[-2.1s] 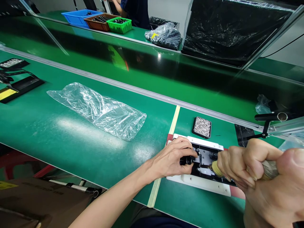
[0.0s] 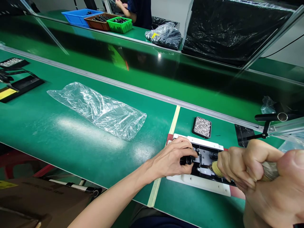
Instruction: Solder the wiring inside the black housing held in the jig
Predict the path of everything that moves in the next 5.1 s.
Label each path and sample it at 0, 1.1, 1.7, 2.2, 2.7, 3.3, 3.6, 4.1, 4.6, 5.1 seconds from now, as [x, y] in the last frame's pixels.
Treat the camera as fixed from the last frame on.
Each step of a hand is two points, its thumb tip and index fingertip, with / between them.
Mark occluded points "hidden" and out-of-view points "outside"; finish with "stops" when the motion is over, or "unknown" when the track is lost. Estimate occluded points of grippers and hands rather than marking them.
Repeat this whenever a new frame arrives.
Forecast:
yellow-handled soldering iron: [240, 169] [240, 170] [240, 170] [240, 170] [240, 171] [241, 171] [246, 168] [245, 171] [251, 175] [247, 173]
right hand: outside/[256, 180] outside/[258, 181] outside/[258, 181] outside/[258, 181] [295, 151]/[255, 180] outside/[258, 181] outside/[261, 168] outside/[273, 177] outside/[282, 184] outside/[274, 185]

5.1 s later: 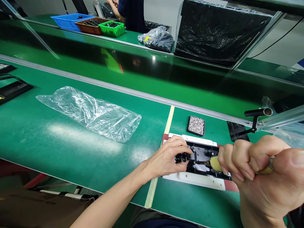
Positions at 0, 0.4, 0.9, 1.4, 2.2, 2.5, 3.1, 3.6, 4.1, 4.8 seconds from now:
yellow-handled soldering iron: [236, 165] [234, 166] [230, 166] [229, 166] [227, 166] [227, 166] [227, 167] [226, 168] [241, 166] [229, 164]
right hand: [291, 143]/[261, 174] [271, 143]/[257, 173] [278, 149]/[249, 175] [292, 151]/[248, 176] [291, 159]/[246, 180] [280, 155]/[242, 176] [286, 161]/[238, 180] [288, 167]/[239, 182] outside/[273, 174] [257, 142]/[246, 173]

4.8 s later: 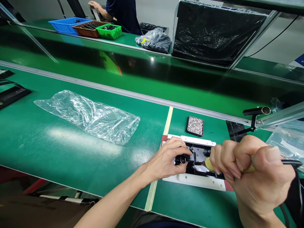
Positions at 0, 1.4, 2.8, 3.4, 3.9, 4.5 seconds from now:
yellow-handled soldering iron: [228, 165] [217, 162] [217, 162] [216, 163] [216, 162] [236, 160]
left hand: [187, 163]/[193, 156] [188, 163]/[196, 148] [188, 163]/[196, 150] [187, 163]/[196, 149] [188, 162]/[197, 149] [185, 162]/[193, 148]
right hand: [255, 141]/[245, 173] [235, 142]/[234, 169] [233, 145]/[229, 170] [231, 145]/[226, 170] [232, 148]/[225, 171] [272, 136]/[271, 166]

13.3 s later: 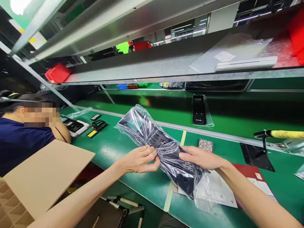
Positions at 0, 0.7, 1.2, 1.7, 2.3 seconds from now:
black housing wrapped in plastic: [164, 154] [176, 149] [177, 139] [187, 148] [186, 149]
left hand: [153, 157]/[156, 159] [168, 135]/[165, 131] [168, 124]/[171, 125] [178, 123]/[181, 126] [171, 120]/[175, 122]
right hand: [177, 153]/[173, 157] [179, 135]/[172, 137] [194, 144]/[193, 150] [193, 142]/[192, 129] [192, 137]/[189, 128]

